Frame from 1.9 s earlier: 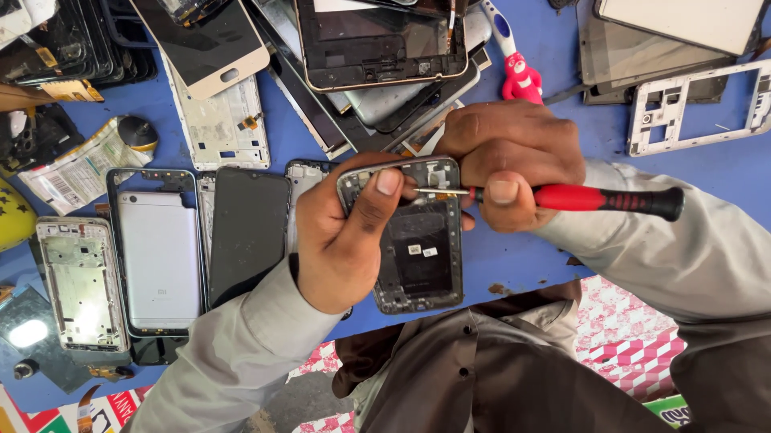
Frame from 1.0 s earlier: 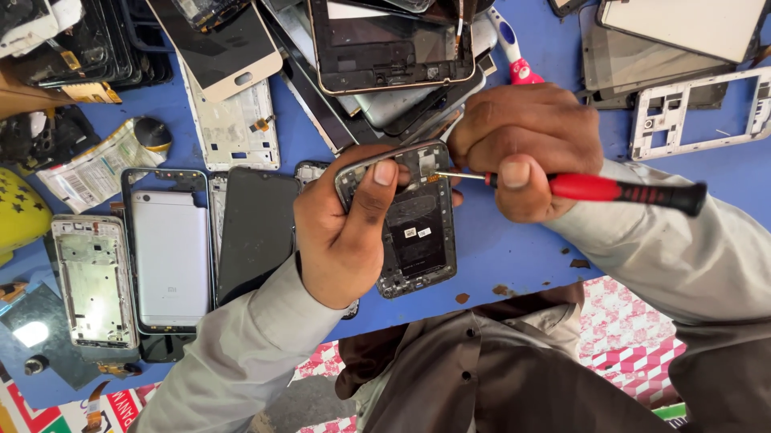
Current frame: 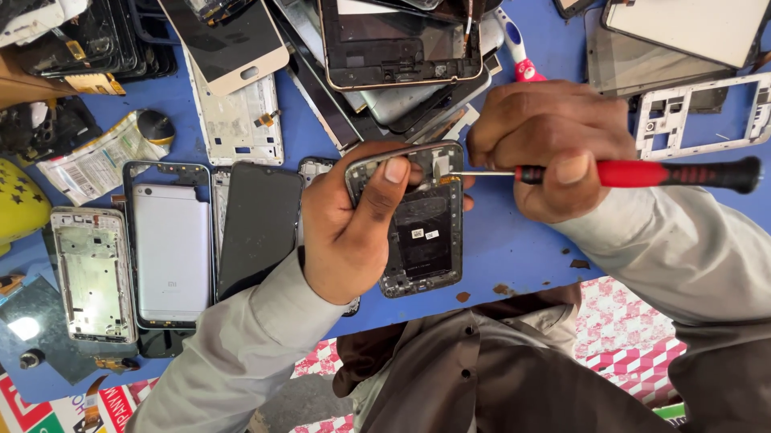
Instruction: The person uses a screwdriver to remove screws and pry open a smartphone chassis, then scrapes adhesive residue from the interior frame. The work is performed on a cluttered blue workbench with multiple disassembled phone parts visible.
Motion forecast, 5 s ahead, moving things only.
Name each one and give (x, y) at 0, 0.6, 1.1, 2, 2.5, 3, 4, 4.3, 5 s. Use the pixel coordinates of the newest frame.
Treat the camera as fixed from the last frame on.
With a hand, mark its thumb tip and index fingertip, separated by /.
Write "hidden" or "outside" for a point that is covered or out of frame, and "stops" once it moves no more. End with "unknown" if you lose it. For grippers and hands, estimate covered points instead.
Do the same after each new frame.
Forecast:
dark gray phone chassis with round camera hole: (412, 220) (405, 228) (380, 219) (368, 235) (370, 235) (339, 200) (336, 205) (339, 203) (360, 235)
red and black screwdriver: (626, 173) (592, 183) (482, 261) (630, 382) (633, 283) (629, 301) (637, 304) (637, 308) (648, 322)
left hand: (397, 166)/(427, 162) (398, 179)/(426, 172) (377, 158)/(391, 145) (334, 183)/(355, 159) (338, 199)/(357, 161) (282, 156)/(318, 138) (266, 169)/(300, 156) (274, 169)/(303, 158) (333, 188)/(349, 167)
right hand: (574, 154)/(509, 164) (542, 178)/(481, 178) (435, 193)/(434, 192) (626, 324)/(639, 335) (673, 246)/(681, 238) (671, 257)/(663, 247) (684, 254)/(665, 244) (682, 258)/(663, 248) (677, 265)/(660, 258)

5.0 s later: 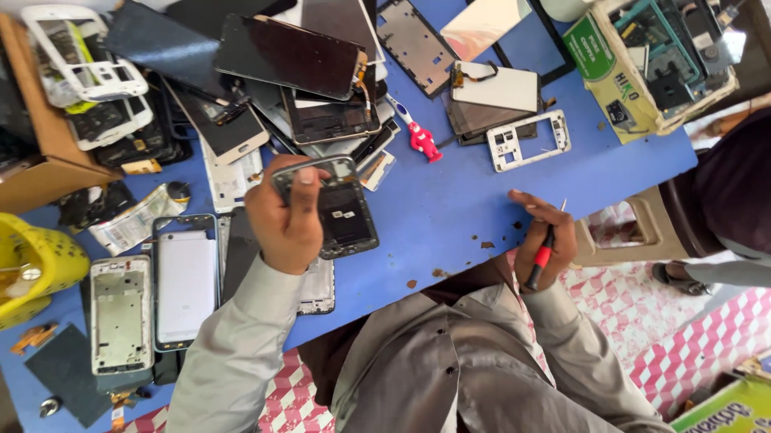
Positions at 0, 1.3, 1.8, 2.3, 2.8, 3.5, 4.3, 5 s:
dark gray phone chassis with round camera hole: (330, 208) (421, 238) (424, 232) (420, 229) (401, 242) (408, 230) (405, 220) (397, 210)
red and black screwdriver: (543, 256) (485, 218) (511, 224) (486, 232) (487, 213) (477, 215) (459, 199) (446, 211)
left hand: (310, 171)/(319, 174) (415, 222)/(408, 201) (420, 218)/(417, 206) (409, 213)/(406, 199) (374, 220)/(377, 206) (407, 208)/(368, 163) (373, 203)/(352, 169) (370, 203)/(343, 167)
right hand: (543, 212)/(534, 211) (449, 195)/(449, 178) (475, 208)/(477, 179) (455, 202)/(458, 185) (474, 172)/(470, 170) (444, 182)/(445, 169) (428, 176)/(430, 161) (408, 201)/(414, 173)

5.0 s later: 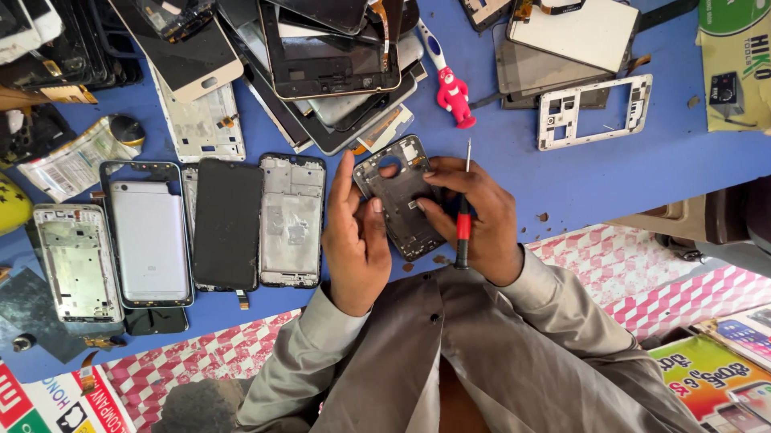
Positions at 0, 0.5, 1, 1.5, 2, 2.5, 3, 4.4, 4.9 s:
dark gray phone chassis with round camera hole: (404, 198) (417, 206) (425, 204) (426, 219) (429, 224) (426, 216) stops
red and black screwdriver: (464, 226) (549, 214) (527, 226) (505, 232) (529, 232) (544, 217) (542, 203) stops
left hand: (374, 201)/(345, 154) (396, 205)/(358, 185) (370, 196)/(363, 166) (400, 218)/(392, 181) (407, 224)/(394, 190) (300, 355)/(308, 329) (214, 366)/(261, 358) (270, 310)/(266, 303) (260, 289)/(254, 282)
right hand: (420, 201)/(434, 174) (540, 212)/(520, 151) (506, 205)/(469, 186) (471, 207)/(482, 194) (494, 210)/(499, 191) (507, 194)/(510, 182) (506, 179)/(507, 169) (505, 180)/(501, 166) (507, 185)/(501, 169)

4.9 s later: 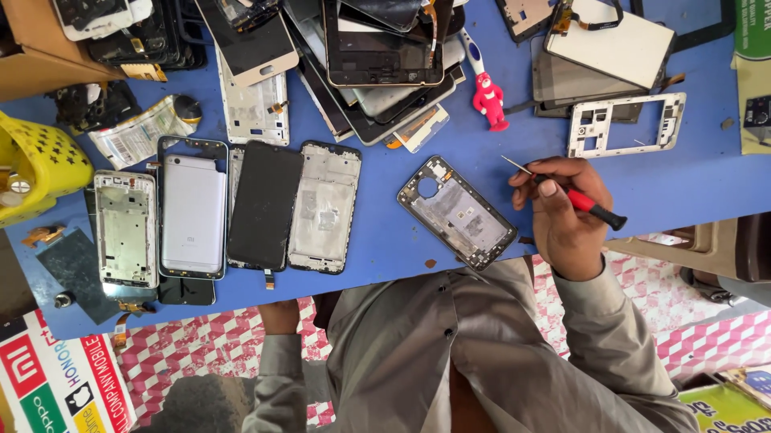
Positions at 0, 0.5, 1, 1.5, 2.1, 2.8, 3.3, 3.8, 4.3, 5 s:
dark gray phone chassis with round camera hole: (457, 213) (457, 213) (455, 214) (453, 206) (450, 199) stops
red and black screwdriver: (579, 201) (570, 211) (581, 198) (554, 197) (524, 230) (536, 238) outside outside hidden hidden
left hand: (286, 275)/(280, 268) (339, 334)/(324, 335) (451, 268)/(460, 196) (480, 243)/(445, 173) (478, 231)/(440, 165) (464, 236)/(435, 157) stops
right hand: (546, 182)/(541, 167) (527, 196)/(542, 188) (538, 213)/(632, 162) (510, 206)/(598, 166) (489, 216)/(514, 200) (493, 238)/(511, 209) (579, 290)/(562, 253) (630, 281)/(589, 244) (652, 276)/(591, 241) (656, 259)/(571, 229)

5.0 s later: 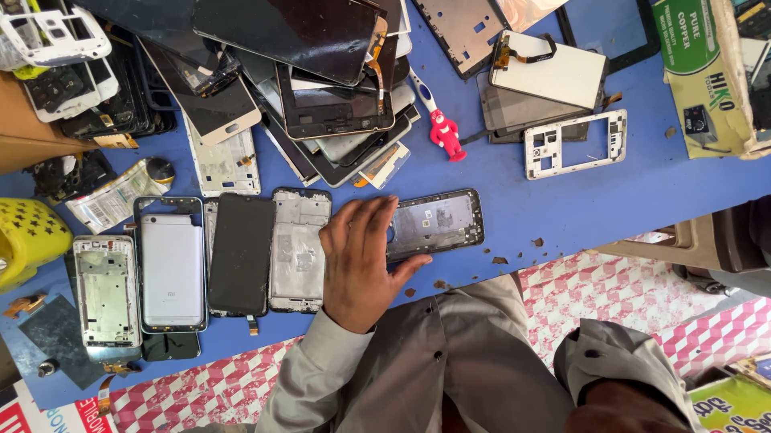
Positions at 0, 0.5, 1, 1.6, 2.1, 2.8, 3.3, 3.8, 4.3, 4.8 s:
red and black screwdriver: hidden (504, 260) (479, 259) (480, 258) (480, 254) (481, 260) (483, 255) stops
left hand: (429, 263)/(391, 199) (429, 252)/(389, 198) (425, 252)/(395, 200) (427, 250)/(402, 209) stops
right hand: (595, 272)/(521, 249) (534, 266)/(467, 242) (449, 248)/(451, 237) (452, 241)/(451, 236) (454, 240)/(452, 234) (454, 236)/(448, 237) (455, 239)/(456, 237) (457, 238)/(453, 238) (458, 243)/(452, 239) (455, 236)/(455, 234)

